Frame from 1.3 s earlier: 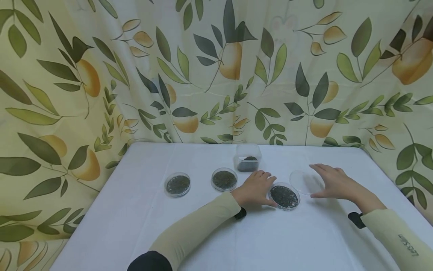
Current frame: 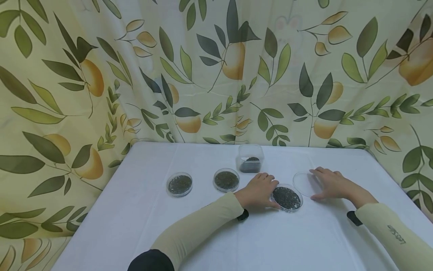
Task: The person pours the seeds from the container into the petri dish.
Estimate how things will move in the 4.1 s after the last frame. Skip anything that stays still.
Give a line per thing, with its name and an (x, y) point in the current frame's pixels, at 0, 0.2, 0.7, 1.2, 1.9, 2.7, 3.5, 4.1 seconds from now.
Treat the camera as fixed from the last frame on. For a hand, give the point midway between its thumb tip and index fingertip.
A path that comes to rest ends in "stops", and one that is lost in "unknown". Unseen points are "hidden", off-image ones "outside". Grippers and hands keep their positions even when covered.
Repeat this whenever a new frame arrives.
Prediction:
clear petri dish lid: (307, 184) (307, 184) (307, 183) (310, 184) (297, 188) (287, 191) (284, 194) (284, 195)
right hand: (317, 185) (317, 184) (317, 184) (318, 184) (305, 187) (294, 189) (290, 194) (289, 196)

